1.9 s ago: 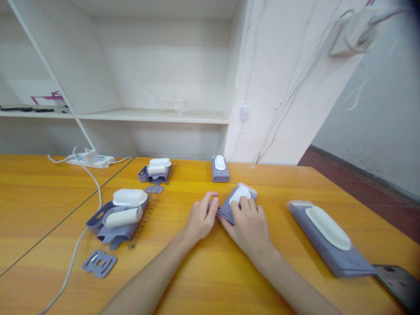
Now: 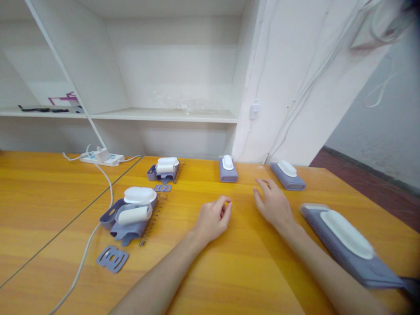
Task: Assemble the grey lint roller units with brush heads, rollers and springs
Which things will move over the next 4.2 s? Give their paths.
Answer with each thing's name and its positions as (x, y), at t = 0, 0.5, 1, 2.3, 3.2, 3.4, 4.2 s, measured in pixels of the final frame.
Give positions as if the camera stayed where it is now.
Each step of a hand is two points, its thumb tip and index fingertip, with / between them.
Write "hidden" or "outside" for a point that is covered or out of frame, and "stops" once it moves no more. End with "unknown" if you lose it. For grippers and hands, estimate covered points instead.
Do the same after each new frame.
white oval brush head: (140, 194) (140, 194) (140, 194) (147, 195) (148, 194) (163, 190) (232, 195)
left hand: (231, 206)/(233, 205) (231, 208)/(226, 217) (233, 217)/(229, 224) (160, 200)/(149, 189) (155, 198)/(146, 188) (171, 196)/(162, 184) (242, 206)/(234, 185)
right hand: (257, 189)/(256, 180) (238, 212)/(242, 225) (236, 221)/(237, 227) stops

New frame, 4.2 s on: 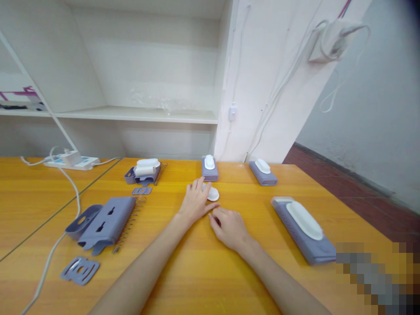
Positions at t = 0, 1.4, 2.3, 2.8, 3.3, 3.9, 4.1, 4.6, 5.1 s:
white roller: (185, 191) (185, 191) (185, 191) (185, 191) (185, 191) (185, 189) (185, 189) (184, 190) (207, 198)
clear plastic roller cover: hidden (190, 192) (190, 192) (190, 192) (190, 192) (190, 188) (189, 190) (188, 187) (211, 199)
grey lint roller body with keyhole slots: (110, 220) (118, 210) (178, 211) (211, 217) (208, 216) (207, 216) (208, 213) (207, 215) (210, 221)
left hand: (219, 204)/(212, 184) (128, 212)/(117, 209) (177, 221)/(176, 208) (215, 228)/(217, 210) (188, 203)/(189, 208) (188, 197)/(189, 195) (187, 195)/(187, 196) (187, 196)/(182, 191) (202, 215)/(205, 208)
right hand: (213, 216)/(214, 221) (213, 214)/(210, 207) (217, 209)/(213, 203) (220, 206)/(216, 198) (219, 206)/(214, 200) (219, 206)/(214, 200) (220, 205)/(216, 200) (218, 207)/(215, 200) (218, 201)/(221, 189)

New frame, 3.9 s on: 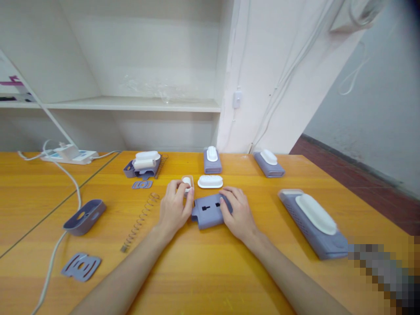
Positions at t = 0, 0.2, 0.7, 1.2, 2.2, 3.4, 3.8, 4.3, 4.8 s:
white roller: (187, 183) (186, 183) (186, 184) (211, 193) (249, 187) (226, 201) (223, 200) stops
clear plastic roller cover: (192, 182) (191, 184) (190, 181) (215, 193) (242, 189) (245, 194) stops
grey lint roller body with keyhole slots: (211, 211) (212, 208) (211, 210) (214, 217) (211, 209) (208, 203) stops
left hand: (190, 191)/(191, 188) (189, 189)/(189, 190) (189, 189)/(183, 184) (206, 210)/(209, 203) (216, 216)/(209, 197) (216, 218)/(206, 190) (215, 218)/(205, 189) (212, 214)/(205, 188) (213, 215)/(204, 188)
right hand: (223, 200)/(218, 193) (224, 199)/(220, 194) (222, 201)/(219, 194) (223, 196)/(225, 182) (246, 184)/(248, 184) (224, 195)/(223, 185) (221, 198)/(221, 190) stops

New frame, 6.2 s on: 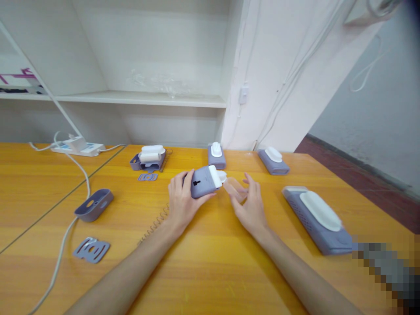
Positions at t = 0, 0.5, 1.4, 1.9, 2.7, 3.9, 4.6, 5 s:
white oval brush head: (222, 176) (222, 176) (222, 176) (222, 176) (222, 176) (222, 176) (215, 177) (229, 182)
white roller: (215, 176) (221, 182) (230, 195) (229, 199) hidden hidden hidden hidden
clear plastic roller cover: (235, 189) (230, 200) (233, 195) (231, 199) hidden hidden hidden hidden
grey lint roller body with keyhole slots: (201, 183) (205, 187) (216, 198) (217, 200) (223, 195) (223, 195) (223, 196) (223, 199)
left hand: (212, 194)/(195, 170) (215, 199)/(202, 174) (223, 210)/(215, 183) (220, 213)/(215, 186) (215, 198)/(214, 187) (184, 175)/(183, 172) (205, 184)/(205, 178) (216, 191)/(213, 182)
right hand: (234, 195)/(244, 175) (238, 192)/(249, 173) (222, 197)/(239, 175) (215, 208)/(232, 176) (239, 192)/(234, 184) (239, 192)/(235, 184) (239, 192)/(234, 185) (239, 193)/(235, 179)

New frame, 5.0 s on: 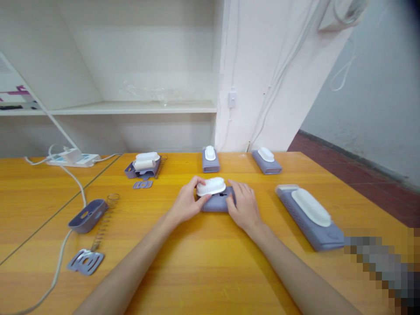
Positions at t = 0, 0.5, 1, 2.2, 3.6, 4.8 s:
left hand: (208, 194)/(205, 186) (204, 199)/(207, 186) (202, 199)/(205, 187) (202, 202)/(204, 187) (213, 207)/(202, 190) (209, 203)/(202, 188)
right hand: (231, 195)/(227, 182) (222, 199)/(220, 185) (220, 199)/(219, 182) (219, 202)/(218, 186) (217, 197)/(221, 185) (214, 203)/(222, 181)

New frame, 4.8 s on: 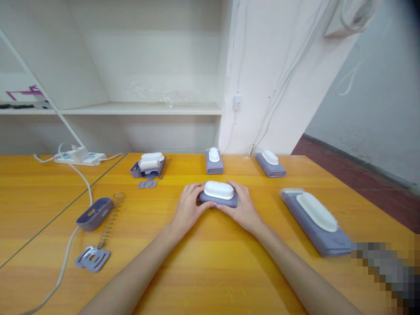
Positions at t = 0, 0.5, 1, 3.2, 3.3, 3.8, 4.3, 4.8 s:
white oval brush head: (219, 189) (217, 188) (222, 181) (213, 181) stops
white roller: hidden hidden (238, 190) (231, 184) stops
grey lint roller body with keyhole slots: (218, 200) (217, 199) (221, 192) (213, 191) stops
long metal coil spring: (111, 220) (111, 220) (111, 220) (236, 197) (237, 196) (235, 185) (239, 182) (242, 186)
flat grey slotted plate: (93, 258) (93, 258) (93, 258) hidden hidden (216, 210) (211, 201) (213, 208)
left hand: (214, 204)/(208, 189) (200, 196)/(197, 187) (126, 217)/(116, 226) unknown
right hand: (219, 205)/(227, 183) (217, 203)/(226, 182) (225, 195)/(240, 179) (221, 200)/(220, 202) (223, 197)/(223, 201) (233, 190)/(231, 205) (227, 191)/(228, 194) (226, 193)/(230, 191)

